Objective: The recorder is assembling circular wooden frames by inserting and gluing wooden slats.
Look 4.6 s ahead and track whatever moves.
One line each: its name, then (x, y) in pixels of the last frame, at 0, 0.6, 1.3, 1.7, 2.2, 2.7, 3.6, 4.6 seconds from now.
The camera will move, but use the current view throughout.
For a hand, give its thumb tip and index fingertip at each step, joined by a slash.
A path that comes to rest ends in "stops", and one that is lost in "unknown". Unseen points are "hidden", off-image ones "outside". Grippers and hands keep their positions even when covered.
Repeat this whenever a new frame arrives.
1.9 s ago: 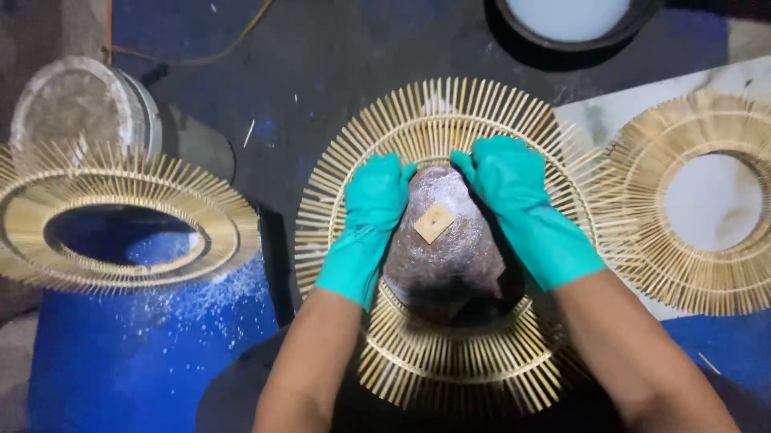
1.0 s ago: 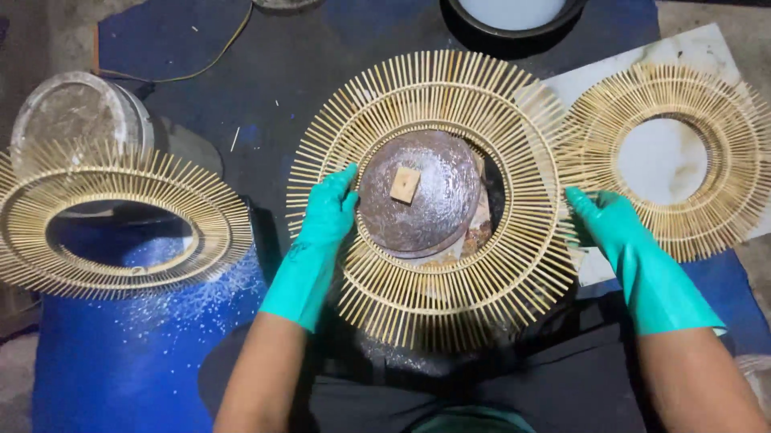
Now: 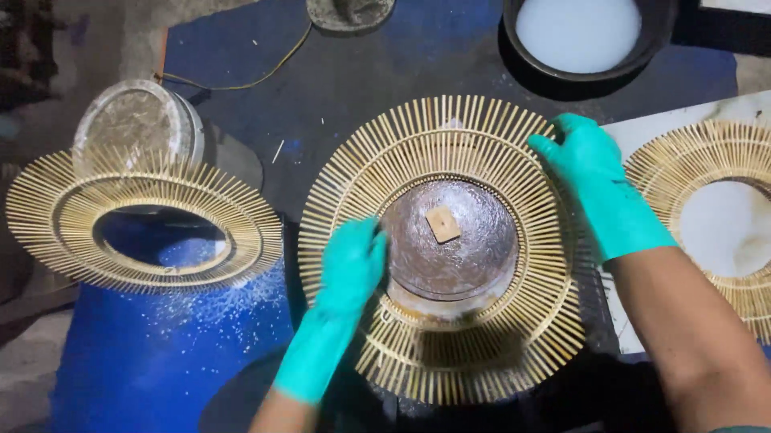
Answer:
round bamboo slat frame: (446, 248) (442, 253) (461, 252) (455, 264) (443, 261) (427, 207) (427, 247) (428, 247)
brown disc with wooden knob: (449, 238) (443, 247) (450, 240) (443, 246) (423, 245) (423, 245) (423, 245) (426, 239)
square rusty turntable: (458, 306) (472, 302) (489, 297) (491, 299) (461, 254) (461, 254) hidden hidden
left hand: (385, 238)/(378, 227) (441, 177)/(431, 174) (362, 198)/(343, 180) (300, 266)/(315, 273) (306, 269)/(318, 279) (271, 277)/(299, 255) (296, 284)/(306, 284) (413, 307)/(366, 246)
right hand: (532, 144)/(554, 127) (445, 175)/(464, 174) (617, 274)/(610, 282) (608, 263)/(621, 251) (479, 401)/(444, 373) (619, 336)/(586, 294) (564, 245)/(557, 240) (494, 252)/(496, 199)

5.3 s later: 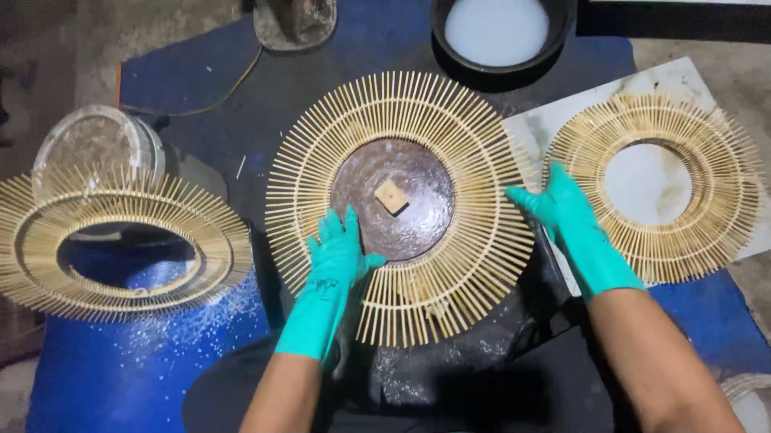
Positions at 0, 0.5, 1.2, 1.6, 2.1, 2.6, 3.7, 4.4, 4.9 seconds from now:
round bamboo slat frame: (399, 207) (396, 202) (398, 212) (410, 214) (401, 220) (403, 223) (386, 219) (341, 161) (289, 148)
brown disc with wooden knob: (393, 200) (391, 189) (397, 206) (406, 210) (399, 216) (399, 218) (366, 208) (327, 165) (315, 112)
left hand: (389, 258)/(352, 203) (451, 227)/(449, 158) (384, 271)/(334, 218) (364, 257)/(346, 195) (367, 268)/(341, 211) (378, 272)/(343, 210) (375, 201)/(349, 189) (321, 167)/(315, 176) (259, 169)/(273, 168)
right hand: (509, 191)/(539, 149) (505, 210)/(513, 223) (463, 210)/(466, 157) (463, 223)/(471, 180) (462, 223)/(460, 177) (462, 236)/(462, 178) (498, 186)/(517, 160) (483, 138)/(467, 146) (496, 128)/(475, 137)

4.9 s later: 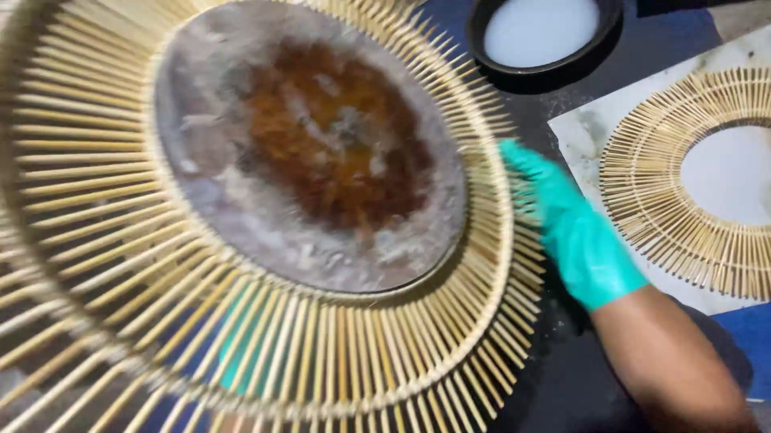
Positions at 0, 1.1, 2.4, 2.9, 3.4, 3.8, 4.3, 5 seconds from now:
round bamboo slat frame: (289, 180) (436, 228) (428, 228) (439, 226) (439, 226) (439, 226) (435, 227) (431, 228)
brown disc with wooden knob: (311, 144) (431, 222) (423, 220) (434, 214) (434, 214) (434, 214) (429, 218) (427, 225)
long dark metal cutter: hidden hidden outside outside (638, 242) (713, 242) (656, 220) (665, 217)
thin wooden measuring stick: hidden hidden outside outside (506, 280) (484, 266) (542, 260) (604, 253)
left hand: (254, 204)/(272, 201) (307, 269)/(325, 265) (453, 282)/(427, 242) (490, 284)/(466, 239) (423, 296)/(430, 297) (421, 276)/(419, 259) (448, 289)/(407, 229) (430, 289)/(396, 222)
right hand: (504, 147)/(485, 156) (575, 169)/(570, 175) outside outside (614, 265)/(619, 242) (614, 253)/(591, 226) (628, 271)/(639, 269) (647, 256)/(663, 265)

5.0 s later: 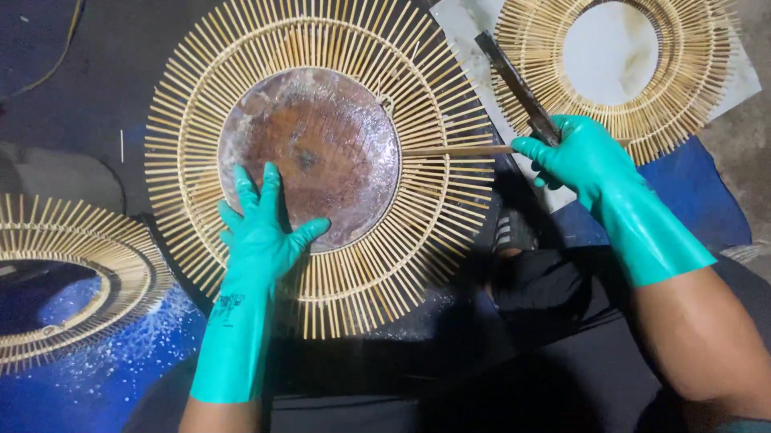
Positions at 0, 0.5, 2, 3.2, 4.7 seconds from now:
long dark metal cutter: (528, 102) (520, 122) (555, 232) (541, 99) (499, 219)
thin wooden measuring stick: (482, 150) (478, 168) (414, 235) (493, 141) (472, 244)
right hand: (517, 144)/(530, 150) (515, 159)/(527, 164) (470, 231)/(464, 229) (507, 134)/(527, 136) (496, 228)/(474, 239)

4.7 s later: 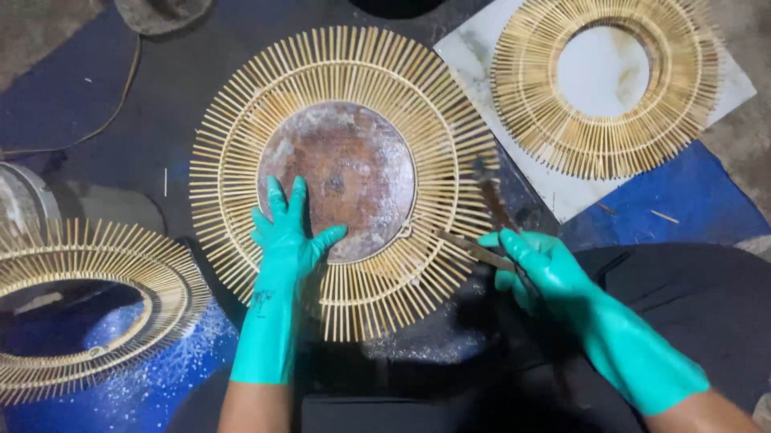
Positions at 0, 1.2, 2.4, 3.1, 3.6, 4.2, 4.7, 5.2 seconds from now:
round bamboo slat frame: (342, 183) (339, 177) (335, 166) stops
brown disc with wooden knob: (336, 183) (335, 177) (332, 159) (328, 163) stops
long dark metal cutter: (506, 229) (534, 146) (531, 193) (528, 106) (526, 110) stops
thin wooden measuring stick: (482, 253) (496, 161) (439, 221) (486, 143) (486, 148) (488, 151) (488, 154) (488, 147)
right hand: (504, 237)/(483, 248) (502, 157)/(531, 160) (458, 199)/(453, 197) (497, 137)/(511, 139) (498, 139)/(514, 144) (493, 141)/(512, 147) (497, 143)/(516, 150) (495, 139)/(512, 143)

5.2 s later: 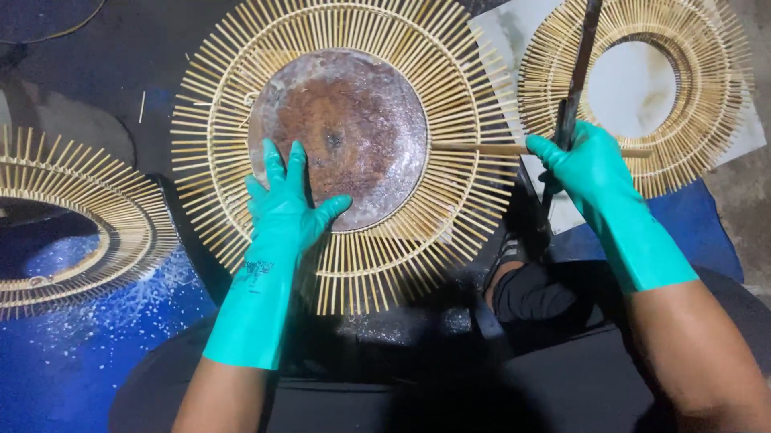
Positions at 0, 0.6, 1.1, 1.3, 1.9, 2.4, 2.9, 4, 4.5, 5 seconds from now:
long dark metal cutter: (569, 114) (568, 127) (533, 283) (526, 292) (533, 271) (588, 145) (559, 138) (507, 274) (523, 275) (586, 136)
thin wooden measuring stick: (520, 149) (517, 160) (503, 263) (499, 279) (517, 216) (530, 168) (513, 166) (482, 303) (496, 288) (526, 152)
left hand: (348, 206)/(294, 146) (345, 208)/(294, 143) (357, 204)/(299, 142) (353, 204)/(298, 139) (343, 209)/(312, 143) (349, 209)/(313, 149) (349, 211)/(317, 148) (357, 200)/(308, 147) (349, 210)/(317, 148) (349, 211)/(303, 151)
right hand: (532, 142)/(547, 150) (536, 149)/(548, 164) (527, 253)/(503, 261) (531, 258)/(506, 267) (536, 262)/(506, 247) (541, 161)/(563, 165) (523, 162)/(546, 166) (499, 283)/(482, 262) (521, 271)/(499, 263) (545, 158)/(565, 166)

